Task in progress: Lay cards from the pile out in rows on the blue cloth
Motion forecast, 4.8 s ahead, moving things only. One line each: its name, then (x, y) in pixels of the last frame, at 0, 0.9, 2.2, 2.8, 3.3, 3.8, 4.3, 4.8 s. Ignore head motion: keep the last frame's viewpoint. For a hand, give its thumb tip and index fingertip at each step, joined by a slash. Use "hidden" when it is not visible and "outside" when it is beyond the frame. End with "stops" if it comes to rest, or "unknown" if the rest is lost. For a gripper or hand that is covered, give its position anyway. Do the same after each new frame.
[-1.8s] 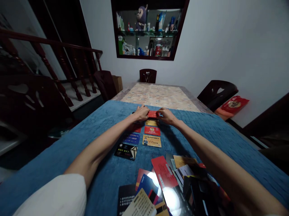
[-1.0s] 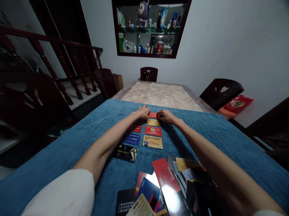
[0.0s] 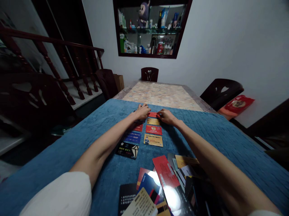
black diamond card with cream back: (141, 206) (141, 206) (146, 186) (145, 184) (150, 174) (149, 164) (150, 166) (150, 167)
left hand: (146, 114)/(150, 113) (142, 139)/(148, 135) outside/(143, 206) outside/(139, 209) (139, 200)/(142, 200) (136, 179)/(145, 177) (135, 179)/(145, 176) (136, 182)/(146, 178)
right hand: (158, 116)/(156, 115) (161, 138)/(158, 140) outside/(150, 201) (153, 214)/(151, 202) (158, 199)/(152, 193) (167, 185)/(156, 175) (167, 186)/(155, 177) (168, 186)/(157, 179)

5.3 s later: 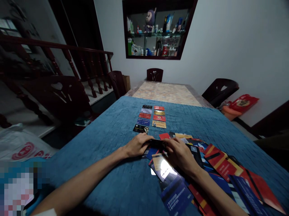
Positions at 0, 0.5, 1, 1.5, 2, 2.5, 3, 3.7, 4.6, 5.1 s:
black diamond card with cream back: (157, 143) (156, 143) (155, 140) (145, 127) (138, 127) (139, 129) stops
left hand: (149, 143)/(155, 142) (149, 144)/(155, 141) (147, 141)/(153, 134) (138, 130)/(142, 120) (134, 131)/(138, 123) (135, 132)/(139, 128) (135, 132)/(139, 128) (138, 132)/(141, 128) (161, 172)/(164, 156) (157, 141)/(164, 138)
right hand: (169, 145)/(162, 142) (169, 146)/(162, 141) (165, 145)/(161, 136) (153, 133)/(151, 123) (146, 134)/(145, 125) (145, 134)/(146, 130) (145, 134)/(145, 129) (161, 136)/(157, 134) (168, 147)/(167, 141) (167, 148)/(167, 142)

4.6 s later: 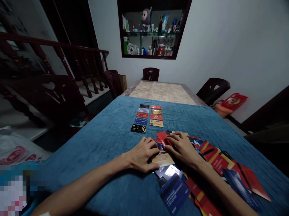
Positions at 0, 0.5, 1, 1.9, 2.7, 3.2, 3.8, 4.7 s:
left hand: (159, 170)/(162, 154) (155, 140)/(162, 137) (155, 139)/(164, 140) (158, 138)/(162, 140) (155, 134)/(162, 136) (155, 137)/(163, 135) (156, 140)/(162, 143) (157, 132)/(162, 131)
right hand: (165, 145)/(164, 140) (164, 146)/(164, 140) (166, 145)/(165, 141) (167, 145)/(164, 140) (173, 139)/(167, 134) (173, 139)/(166, 135) (174, 141)/(168, 141) (171, 139)/(168, 131)

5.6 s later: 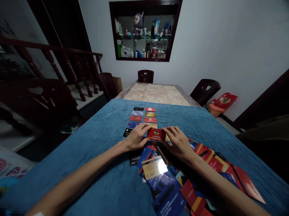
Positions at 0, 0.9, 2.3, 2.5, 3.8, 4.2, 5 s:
red card with gold emblem: (156, 134) (152, 119) stops
black card with white text: hidden (166, 154) (166, 154) (166, 154) (166, 154) (165, 150) (162, 149)
left hand: (149, 139)/(154, 128) (146, 121)/(148, 118) (146, 122)/(146, 121) (146, 121)/(146, 122) (156, 147)/(165, 147) (153, 151)/(165, 152) (149, 145)/(160, 146)
right hand: (163, 138)/(161, 129) (158, 122)/(156, 118) (156, 122)/(154, 121) (157, 122)/(155, 121) (169, 141)/(164, 140) (171, 152)/(166, 150) (168, 159)/(163, 152)

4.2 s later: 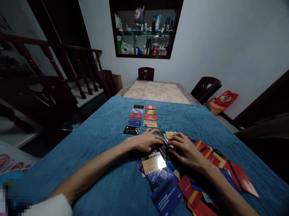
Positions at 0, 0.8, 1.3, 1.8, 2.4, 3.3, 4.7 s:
black card with white text: (164, 147) (161, 146) (161, 146) (159, 145) (161, 138) (160, 137) (162, 134)
left hand: (152, 147)/(164, 148) (148, 142)/(159, 143) (150, 143)/(159, 143) (151, 141)/(156, 144) (151, 135)/(157, 137) (153, 133)/(156, 134) (152, 137)/(160, 127)
right hand: (170, 148)/(165, 146) (167, 155)/(162, 149) (164, 154)/(160, 146) (166, 146)/(162, 144) (169, 141)/(162, 135) (167, 142)/(164, 133) (168, 137)/(165, 127)

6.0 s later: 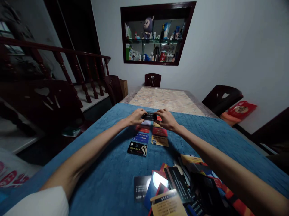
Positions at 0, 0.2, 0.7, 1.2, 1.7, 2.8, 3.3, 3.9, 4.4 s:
left hand: (143, 120)/(147, 115) (143, 119)/(146, 115) (141, 118)/(145, 116) (141, 118)/(144, 116) (141, 118)/(144, 117) (141, 115)/(142, 116) (145, 119)/(147, 121) (156, 153)/(159, 156) (161, 176)/(162, 179)
right hand: (156, 121)/(153, 114) (154, 119)/(152, 115) (152, 119)/(151, 116) (151, 119)/(150, 117) (151, 119)/(149, 117) (153, 118)/(151, 116) (159, 122)/(159, 123) (170, 149)/(168, 149) (176, 214)/(168, 194)

